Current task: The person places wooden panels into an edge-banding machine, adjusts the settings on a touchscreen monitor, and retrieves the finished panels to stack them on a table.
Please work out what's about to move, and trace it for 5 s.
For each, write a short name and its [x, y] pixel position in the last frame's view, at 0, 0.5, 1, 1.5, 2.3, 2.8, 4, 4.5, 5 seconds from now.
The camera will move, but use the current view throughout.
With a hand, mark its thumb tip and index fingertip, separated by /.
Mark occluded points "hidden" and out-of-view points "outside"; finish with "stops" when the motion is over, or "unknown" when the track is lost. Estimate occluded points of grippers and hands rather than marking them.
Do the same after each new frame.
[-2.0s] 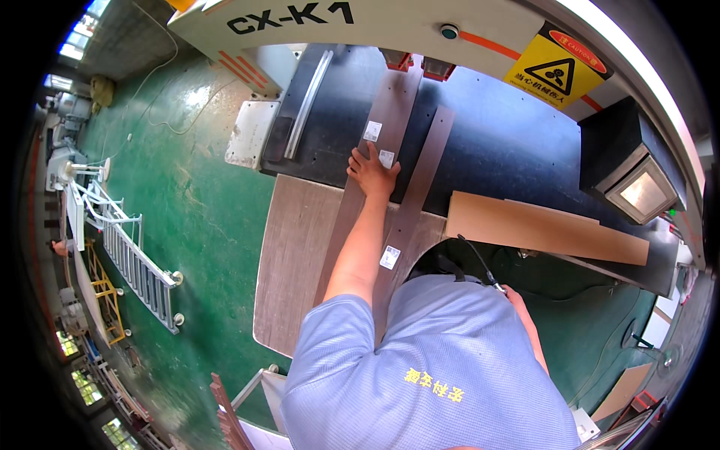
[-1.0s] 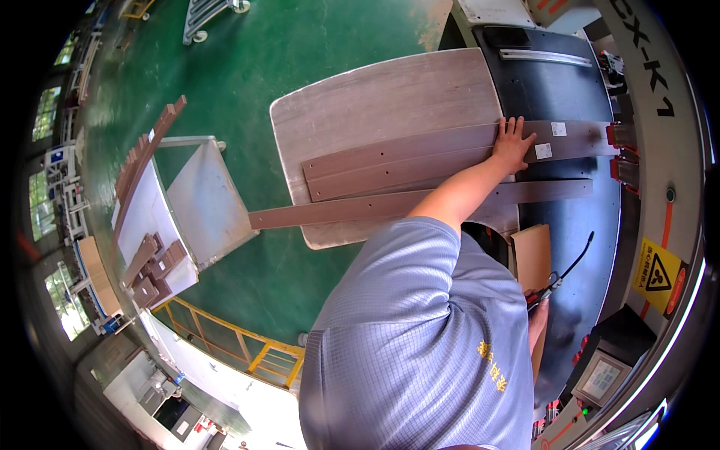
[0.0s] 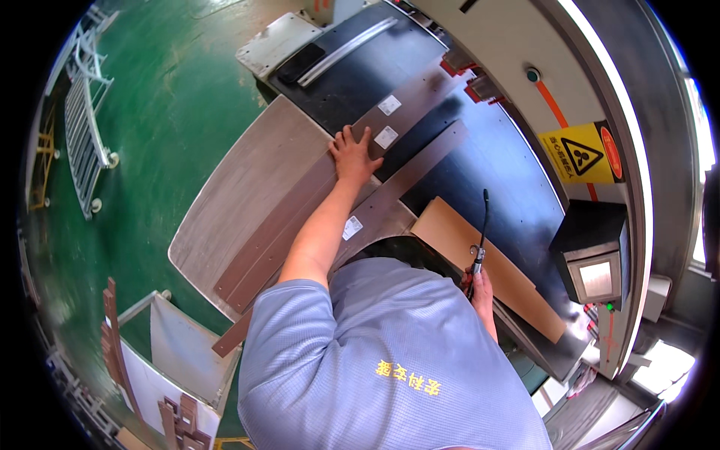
pair of long brown labeled wooden panels: [335, 171] [353, 159] [358, 154] [358, 154] [333, 143] [328, 144] [358, 153] [356, 158] [354, 159]
single narrow brown wooden strip: [360, 222] [360, 222] [360, 222] [360, 222] [360, 222] [360, 222] [360, 222] [366, 200] [407, 205]
air blow gun with long black nozzle: [478, 258] [460, 257] [458, 264] [467, 289] [447, 302] [445, 307] [488, 209] [476, 247] [497, 241]
left hand: [379, 160]/[369, 128] [378, 159]/[369, 128] [376, 198]/[383, 168] [385, 213]/[396, 188] [338, 158]/[327, 126] [338, 155]/[328, 124] [374, 168]/[358, 136] [377, 224]/[384, 200] [378, 177]/[372, 146]
right hand: [475, 271]/[466, 269] [460, 272]/[452, 270] [457, 277]/[450, 276] [456, 292]/[459, 286] [442, 306]/[442, 301] [440, 310]/[440, 304] [483, 226]/[481, 217] [472, 262]/[469, 254] [492, 260]/[503, 239]

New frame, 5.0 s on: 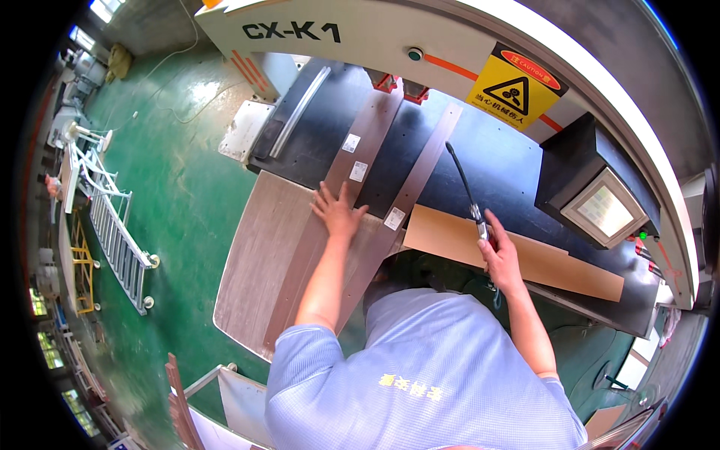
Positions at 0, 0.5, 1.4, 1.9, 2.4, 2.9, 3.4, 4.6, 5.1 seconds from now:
air blow gun with long black nozzle: [479, 222] [450, 139] [451, 245] [449, 290] [436, 258] [426, 239] [420, 236] [412, 245] [418, 256]
right hand: [480, 242]/[486, 217] [445, 166]/[457, 134] [455, 255]/[449, 261] [448, 306]/[442, 302] [436, 269]/[430, 268] [427, 252]/[420, 251] [419, 249]/[415, 247] [411, 257]/[408, 254] [420, 268]/[417, 267]

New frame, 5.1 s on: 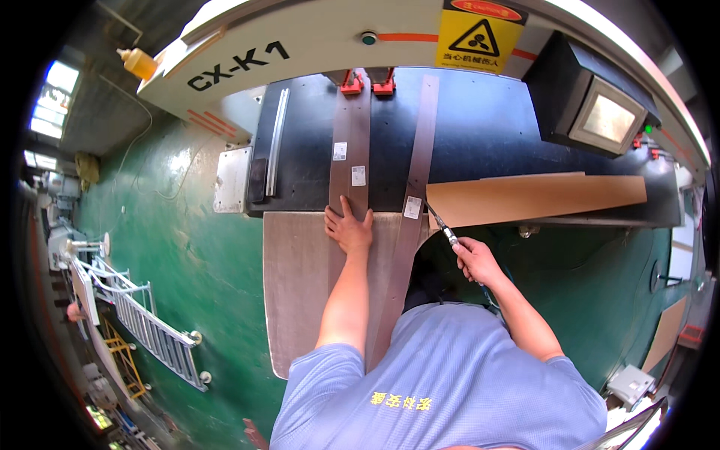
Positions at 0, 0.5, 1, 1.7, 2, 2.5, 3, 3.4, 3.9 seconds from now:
pair of long brown labeled wooden panels: [349, 207] [327, 264] [355, 279] [443, 286] [493, 259] [487, 261] [427, 251] [355, 270] [350, 256]
air blow gun with long black nozzle: [449, 234] [459, 235] [412, 237] [555, 257] [566, 284] [541, 277] [488, 262] [529, 283] [432, 315]
left hand: [369, 213]/[341, 197] [348, 282]/[312, 262] [367, 301]/[340, 264] [487, 313]/[513, 280] [501, 293]/[529, 268] [509, 286]/[487, 271] [444, 255]/[440, 249] [374, 308]/[356, 287] [353, 276]/[323, 263]
right hand: [455, 246]/[452, 245] [462, 256]/[462, 244] [443, 242]/[435, 235] [564, 292]/[560, 284] [560, 315]/[559, 307] [537, 302]/[532, 294] [482, 286]/[474, 279] [494, 317]/[478, 309] [416, 358]/[410, 361]

